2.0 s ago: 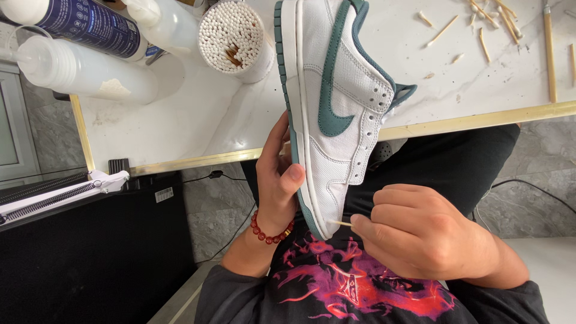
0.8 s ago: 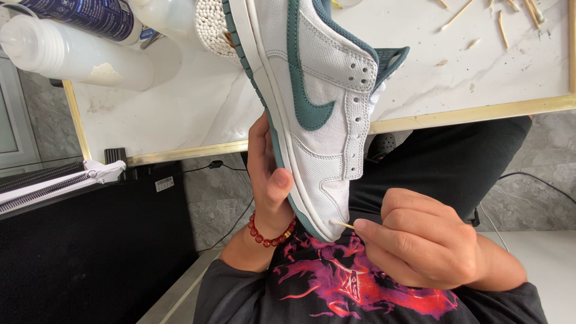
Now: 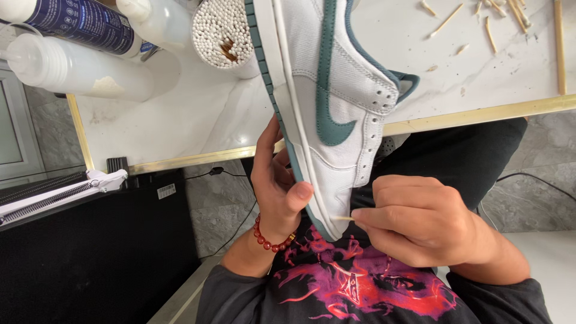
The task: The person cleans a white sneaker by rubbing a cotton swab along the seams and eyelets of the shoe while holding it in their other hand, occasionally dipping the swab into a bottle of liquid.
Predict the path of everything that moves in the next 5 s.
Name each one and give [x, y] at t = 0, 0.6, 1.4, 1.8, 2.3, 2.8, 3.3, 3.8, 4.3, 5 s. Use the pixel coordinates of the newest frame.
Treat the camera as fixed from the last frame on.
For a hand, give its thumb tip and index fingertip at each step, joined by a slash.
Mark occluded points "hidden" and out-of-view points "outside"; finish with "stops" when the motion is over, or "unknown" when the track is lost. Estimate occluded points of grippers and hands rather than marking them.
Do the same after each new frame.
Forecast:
white and green sneaker: [330, 103] [306, 99] [278, 105] [235, 140] [228, 157] [233, 148] [237, 143] [233, 135] stops
wooden cotton swab: [345, 218] [346, 187] [361, 175] [343, 204] [332, 207] [337, 205] [339, 197] [343, 186] [349, 193] [348, 198]
left hand: [304, 187]/[279, 116] [328, 201]/[269, 130] [319, 203]/[235, 137] [316, 221]/[258, 162] [324, 220]/[252, 187] [310, 229]/[246, 171] [308, 226]/[253, 158] [291, 227]/[251, 158] [287, 225]/[251, 157] [285, 223]/[253, 156]
right hand: [358, 219]/[357, 212] [356, 187]/[366, 186] [370, 174]/[381, 173] [353, 202]/[363, 203] [350, 208]/[356, 205] [351, 207]/[359, 203] [352, 199]/[358, 196] [361, 186]/[366, 182] [359, 191]/[367, 188] [359, 197]/[364, 190]

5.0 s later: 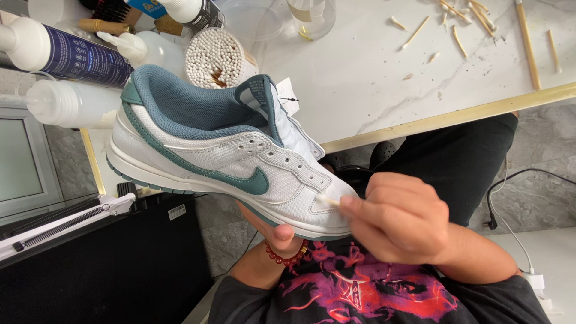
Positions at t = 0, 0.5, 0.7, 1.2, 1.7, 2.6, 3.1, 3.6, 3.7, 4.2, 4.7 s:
white and green sneaker: [234, 151] [238, 147] [240, 146] [246, 140] [240, 135] [244, 133] [241, 131] [250, 127] [251, 124] [240, 142] [245, 143]
wooden cotton swab: [333, 202] [328, 214] [327, 215] [331, 213] [353, 207] [328, 236] [333, 219] [335, 207] [332, 204] [325, 203] [329, 225]
left hand: [283, 232]/[252, 172] [284, 227]/[252, 167] [281, 226]/[249, 163] [282, 216]/[249, 141] [243, 197]/[261, 143] [250, 206]/[237, 130] [249, 206]/[236, 130] [257, 192]/[231, 118] [255, 186]/[232, 113] [243, 204]/[228, 129] [251, 211]/[235, 138]
right hand: [345, 201]/[345, 194] [340, 214]/[343, 208] [342, 215]/[340, 209] [347, 211]/[346, 212] [365, 209]/[369, 206] [344, 235]/[342, 231] [347, 216]/[344, 213] [348, 206]/[347, 206] [348, 207]/[347, 206] [340, 205]/[338, 204] [343, 223]/[336, 224]

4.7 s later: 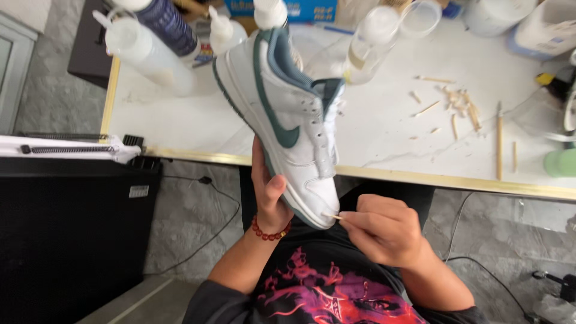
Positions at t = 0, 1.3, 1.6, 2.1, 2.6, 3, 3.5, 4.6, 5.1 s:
white and green sneaker: [286, 126] [288, 123] [283, 126] [281, 142] [302, 160] [315, 166] [342, 179] [319, 179] [339, 160]
wooden cotton swab: [334, 216] [334, 217] [355, 217] [365, 196] [380, 192] [393, 204] [444, 183] [430, 153] [405, 189]
left hand: [280, 180]/[270, 123] [278, 181]/[284, 130] [252, 179]/[293, 149] [262, 161]/[321, 150] [279, 167]/[334, 178] [273, 179]/[333, 175] [294, 205]/[321, 164] [224, 181]/[279, 149] [306, 158]/[301, 128]
right hand: [345, 218]/[342, 214] [348, 221]/[347, 212] [364, 219]/[368, 216] [370, 199]/[371, 200] [385, 189]/[380, 189] [403, 201]/[394, 203] [449, 189]/[429, 195] [429, 164]/[418, 170] [408, 199]/[395, 200]

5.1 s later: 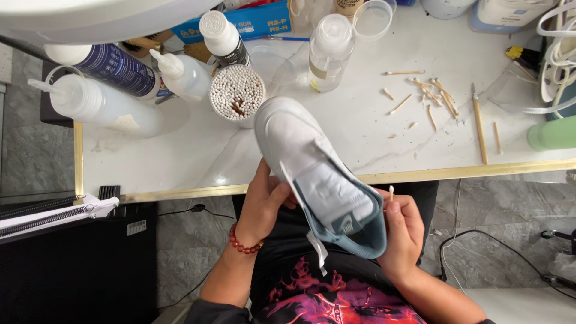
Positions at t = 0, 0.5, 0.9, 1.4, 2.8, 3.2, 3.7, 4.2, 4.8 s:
white and green sneaker: [320, 180] [321, 172] [322, 165] [322, 165] [322, 165] [322, 165] [322, 165] [322, 165] [313, 158]
wooden cotton swab: [392, 194] [360, 181] [371, 151] outside [354, 36] [353, 40] [352, 38] [356, 33] [365, 21]
left hand: [288, 181]/[282, 150] [291, 182]/[285, 154] [282, 181]/[277, 156] [322, 54]/[317, 14] [344, 52]/[334, 26] [306, 44]/[303, 41] [263, 44]/[279, 60] [260, 48]/[273, 52] [355, 222]/[345, 211]
right hand: [396, 205]/[384, 207] [366, 190]/[357, 191] [375, 160]/[367, 161] outside [368, 41]/[371, 37] [366, 42]/[371, 45] [366, 43]/[368, 39] [371, 39]/[372, 34] [377, 29]/[382, 29]

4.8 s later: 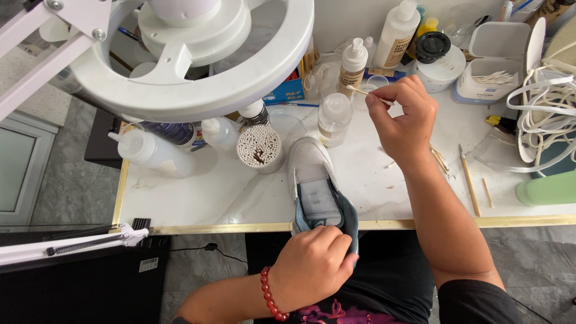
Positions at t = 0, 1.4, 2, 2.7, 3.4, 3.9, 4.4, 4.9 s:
white and green sneaker: [320, 200] [312, 204] [310, 208] [322, 216] [324, 216] [323, 218] [323, 211] [326, 213]
wooden cotton swab: [362, 92] [361, 209] [322, 255] [342, 235] [349, 248] [363, 238] [371, 217] [369, 219]
left hand: [355, 262]/[346, 250] [324, 255]/[318, 249] [309, 250]/[296, 210] [297, 265]/[314, 213] [305, 277]/[314, 226] [316, 276]/[326, 227] [337, 277]/[347, 222] [341, 252]/[354, 198]
right hand: [372, 98]/[375, 98] [369, 217]/[360, 219] [333, 254]/[330, 253] [350, 239]/[349, 235] [357, 244]/[358, 242] [372, 241]/[366, 238] [379, 223]/[372, 222] [376, 224]/[370, 223]

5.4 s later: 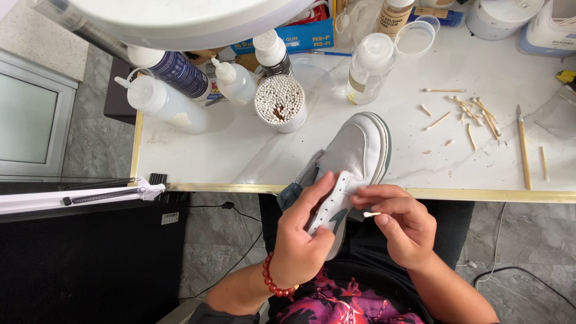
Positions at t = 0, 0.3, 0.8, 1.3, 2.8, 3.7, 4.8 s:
white and green sneaker: [340, 183] [344, 190] [355, 190] [358, 190] stops
wooden cotton swab: [373, 214] [360, 215] [367, 203] [361, 207] [362, 210] [368, 200] [367, 192]
left hand: [322, 228]/[329, 175] [322, 233]/[318, 176] [327, 239]/[317, 175] [329, 241]/[321, 179] stops
right hand: [379, 214]/[376, 212] [371, 216]/[374, 211] [378, 209]/[382, 206] [376, 210]/[380, 205] [375, 210]/[380, 207] [379, 204]/[386, 204] [378, 197]/[384, 195]

